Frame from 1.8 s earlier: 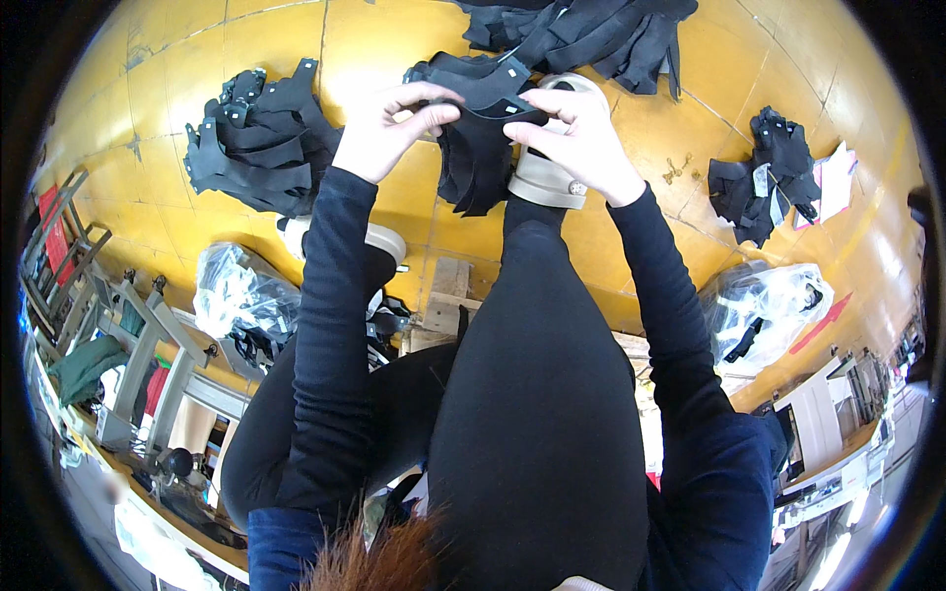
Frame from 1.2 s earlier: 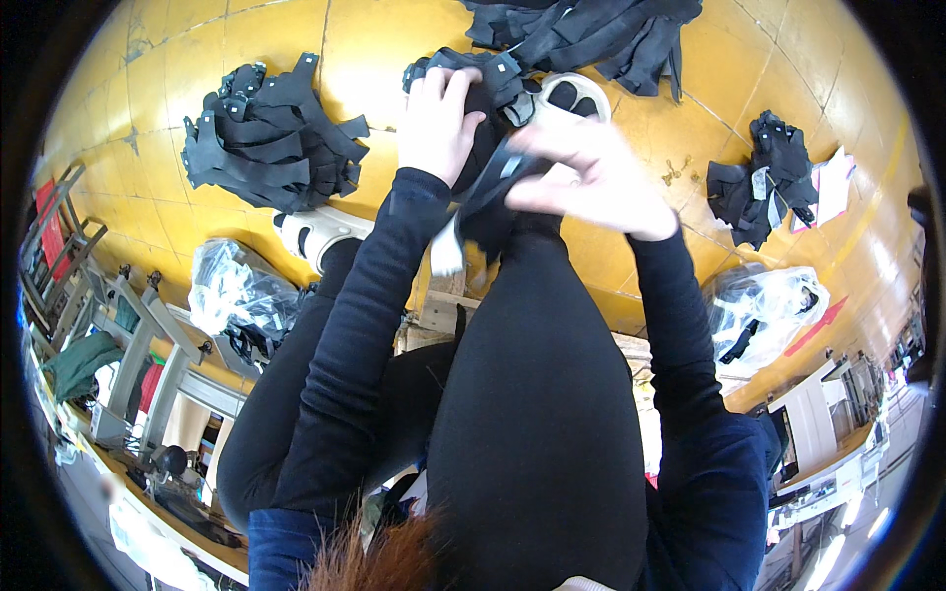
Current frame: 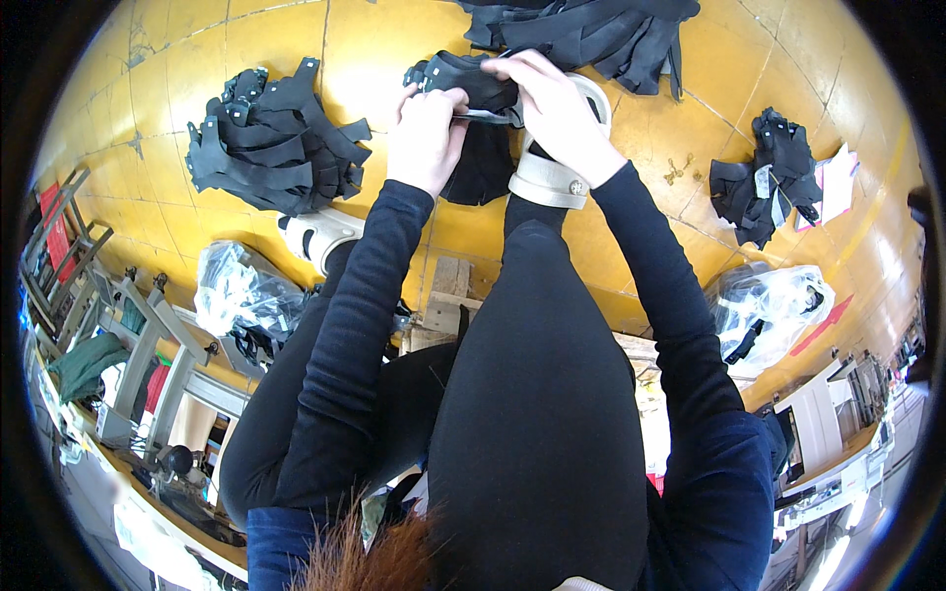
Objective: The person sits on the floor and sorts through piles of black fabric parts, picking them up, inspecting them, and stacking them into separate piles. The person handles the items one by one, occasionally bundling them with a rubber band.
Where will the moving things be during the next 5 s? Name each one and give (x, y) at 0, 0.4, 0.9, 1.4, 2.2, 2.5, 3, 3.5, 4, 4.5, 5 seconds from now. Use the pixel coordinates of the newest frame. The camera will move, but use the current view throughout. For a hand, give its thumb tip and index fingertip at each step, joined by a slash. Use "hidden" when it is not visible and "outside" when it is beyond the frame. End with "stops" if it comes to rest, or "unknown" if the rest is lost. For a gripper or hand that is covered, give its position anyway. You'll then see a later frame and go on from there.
black fabric piece: hidden hidden hidden hidden (476, 84) (486, 85) (556, 69) outside stops
bunch of black fabric pieces: (476, 118) (473, 140) (464, 147) (457, 152) (465, 153) (464, 153) (446, 149) (447, 172) (457, 157) (461, 178) (466, 176)
left hand: (452, 127)/(468, 112) (446, 131)/(470, 122) (437, 148)/(459, 132) (442, 146)/(451, 134) (447, 147)/(458, 138) (452, 140)/(457, 135) (430, 148)/(438, 128) (418, 168)/(423, 157) (446, 163)/(444, 133) (435, 166)/(444, 154) (438, 185)/(438, 166)
right hand: (515, 87)/(492, 70) (497, 125)/(487, 112) (496, 112)/(493, 83) (486, 128)/(474, 112) (494, 97)/(493, 90) (485, 115)/(476, 105) (611, 71)/(596, 57) (526, 53)/(513, 33) (462, 109)/(450, 72) (490, 111)/(473, 84) (488, 134)/(477, 123)

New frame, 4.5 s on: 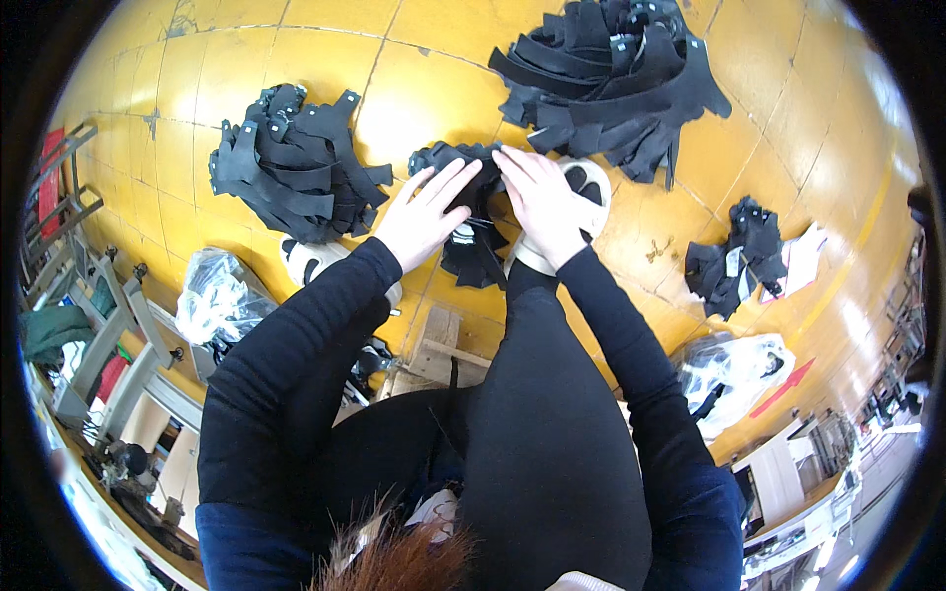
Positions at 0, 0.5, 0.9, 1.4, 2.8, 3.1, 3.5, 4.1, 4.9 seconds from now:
bunch of black fabric pieces: (466, 236) (473, 235) (475, 224) (476, 215) (273, 182) (291, 174) (274, 175) stops
black fabric piece: hidden hidden hidden hidden hidden hidden (473, 170) (478, 172) (725, 114)
left hand: (448, 222)/(458, 212) (450, 241)/(454, 223) (451, 224)/(460, 215) (446, 219)/(461, 209) (220, 187)/(204, 160) (246, 155)/(212, 128) (410, 195)/(422, 173) (429, 220)/(461, 194) (428, 218)/(466, 193)
right hand: (506, 180)/(498, 153) (504, 201)/(495, 189) (513, 159)/(507, 140) (510, 181)/(510, 167) (494, 177)/(484, 166) (519, 149)/(514, 129) (508, 172)/(503, 139) (505, 185)/(495, 171) (765, 130)/(775, 102)

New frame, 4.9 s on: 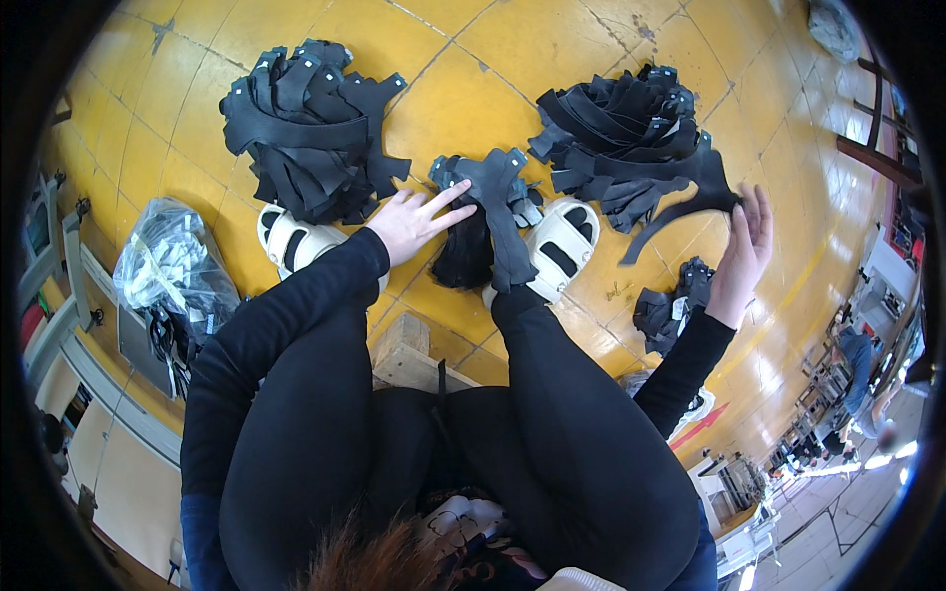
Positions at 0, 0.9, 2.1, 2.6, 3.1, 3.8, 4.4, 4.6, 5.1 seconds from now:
black fabric piece: (709, 192) (665, 181) stops
bunch of black fabric pieces: hidden (479, 179) (490, 227) (479, 225) (480, 226) (478, 216) (461, 233) (459, 225) (376, 193)
left hand: (425, 223)/(470, 207) (434, 206)/(460, 182) (459, 238)/(471, 229) (460, 226)/(470, 215) (456, 231)/(480, 219) (458, 225)/(479, 211) (439, 233)/(460, 223) (432, 226)/(459, 211) (364, 207)/(372, 154)
right hand: (739, 210)/(751, 191) (498, 195)/(514, 184) (520, 191)/(519, 168) (500, 213)/(498, 212) (516, 184)/(500, 185) (494, 210)/(497, 207) (507, 208)/(499, 196) (497, 203)/(496, 190) (504, 208)/(502, 177)

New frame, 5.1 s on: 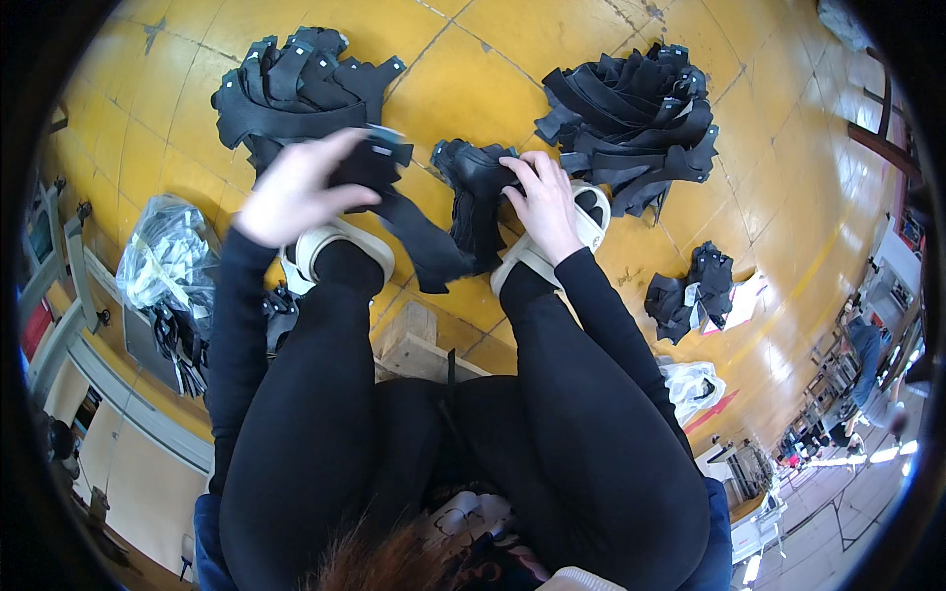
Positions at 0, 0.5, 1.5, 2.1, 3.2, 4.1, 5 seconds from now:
bunch of black fabric pieces: (377, 180) (346, 160) (286, 123) stops
black fabric piece: (488, 173) (495, 178) (679, 143) (679, 152) stops
bunch of black fabric pieces: hidden hidden hidden (495, 213) (479, 223) (471, 219) (471, 217)
left hand: (364, 196)/(370, 140) (337, 102)/(319, 51) (457, 206)/(478, 192) (472, 231)/(474, 224) (469, 213)/(476, 205) (451, 206)/(486, 166) (444, 202)/(467, 192)
right hand: (511, 192)/(508, 160) (517, 200)/(515, 191) (699, 164)/(707, 146) (532, 168)/(528, 153) (513, 192)/(513, 183) (513, 190)/(516, 173) (518, 185)/(512, 166)

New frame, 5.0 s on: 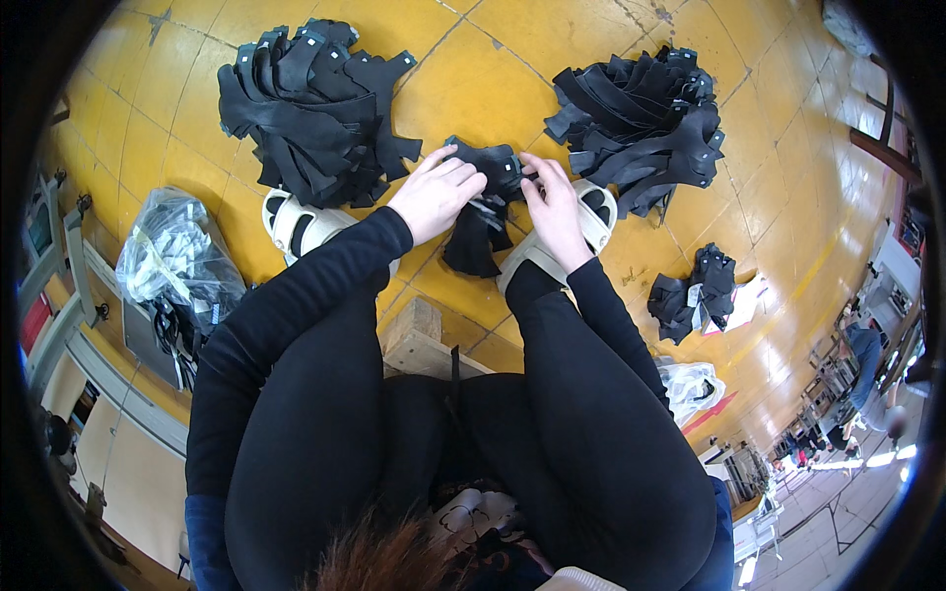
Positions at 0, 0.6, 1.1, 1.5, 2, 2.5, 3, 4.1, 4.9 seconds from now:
bunch of black fabric pieces: (479, 214) (477, 215) (473, 214) (464, 210) (462, 210) (456, 210) (448, 215) (423, 235) (458, 225)
black fabric piece: hidden hidden hidden hidden hidden (484, 174) (486, 180) (548, 223) (675, 147)
left hand: (452, 198)/(475, 189) (452, 205)/(474, 200) (445, 208)/(471, 199) (440, 199)/(466, 188) (438, 196)/(465, 190) (425, 206)/(451, 198) (424, 207)/(450, 196) (408, 233)/(432, 208) (441, 231)/(454, 213)
right hand: (526, 183)/(521, 164) (518, 164)/(520, 142) (511, 181)/(506, 163) (514, 181)/(509, 155) (514, 176)/(512, 148) (506, 178)/(504, 152) (466, 209)/(467, 191) (567, 230)/(562, 215) (501, 189)/(496, 160)

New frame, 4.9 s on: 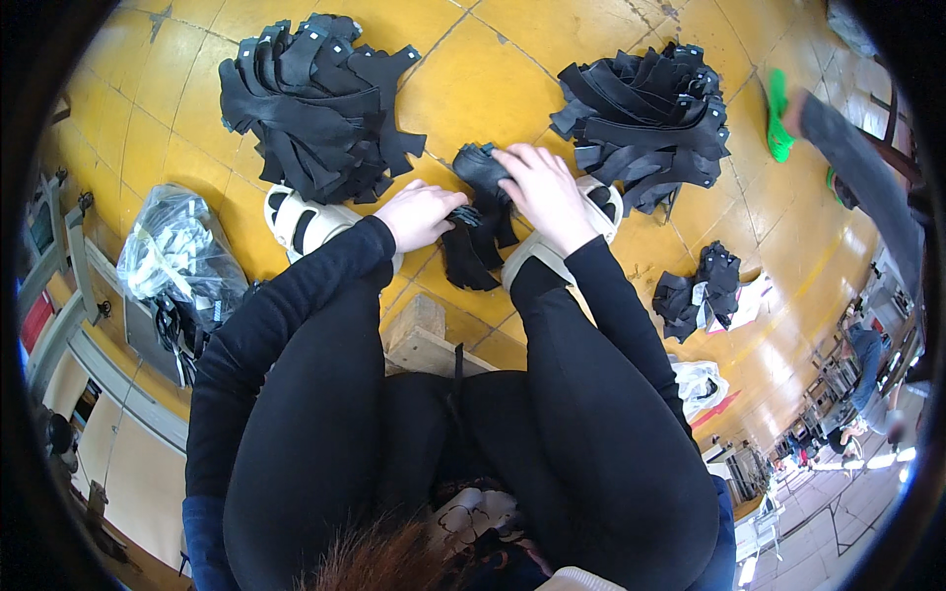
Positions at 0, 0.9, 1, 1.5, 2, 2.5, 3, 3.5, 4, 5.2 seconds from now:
bunch of black fabric pieces: (463, 222) (459, 222) (458, 223) (462, 243) (463, 229) (472, 225) stops
black fabric piece: (485, 174) (490, 176) (496, 187) (699, 154) (690, 145) stops
left hand: (445, 227)/(459, 209) (442, 228)/(453, 206) (441, 231)/(452, 207) (446, 245)/(461, 226) (442, 231)/(457, 216) (457, 219)/(473, 211) (446, 210)/(483, 183) (445, 208)/(466, 204) stops
right hand: (506, 185)/(500, 156) (510, 189)/(510, 181) (505, 217)/(506, 211) (735, 170)/(744, 152) (510, 174)/(509, 152) (522, 182)/(523, 167) (503, 212)/(503, 202) (514, 183)/(515, 161) (516, 188)/(517, 162) (501, 200)/(501, 180)

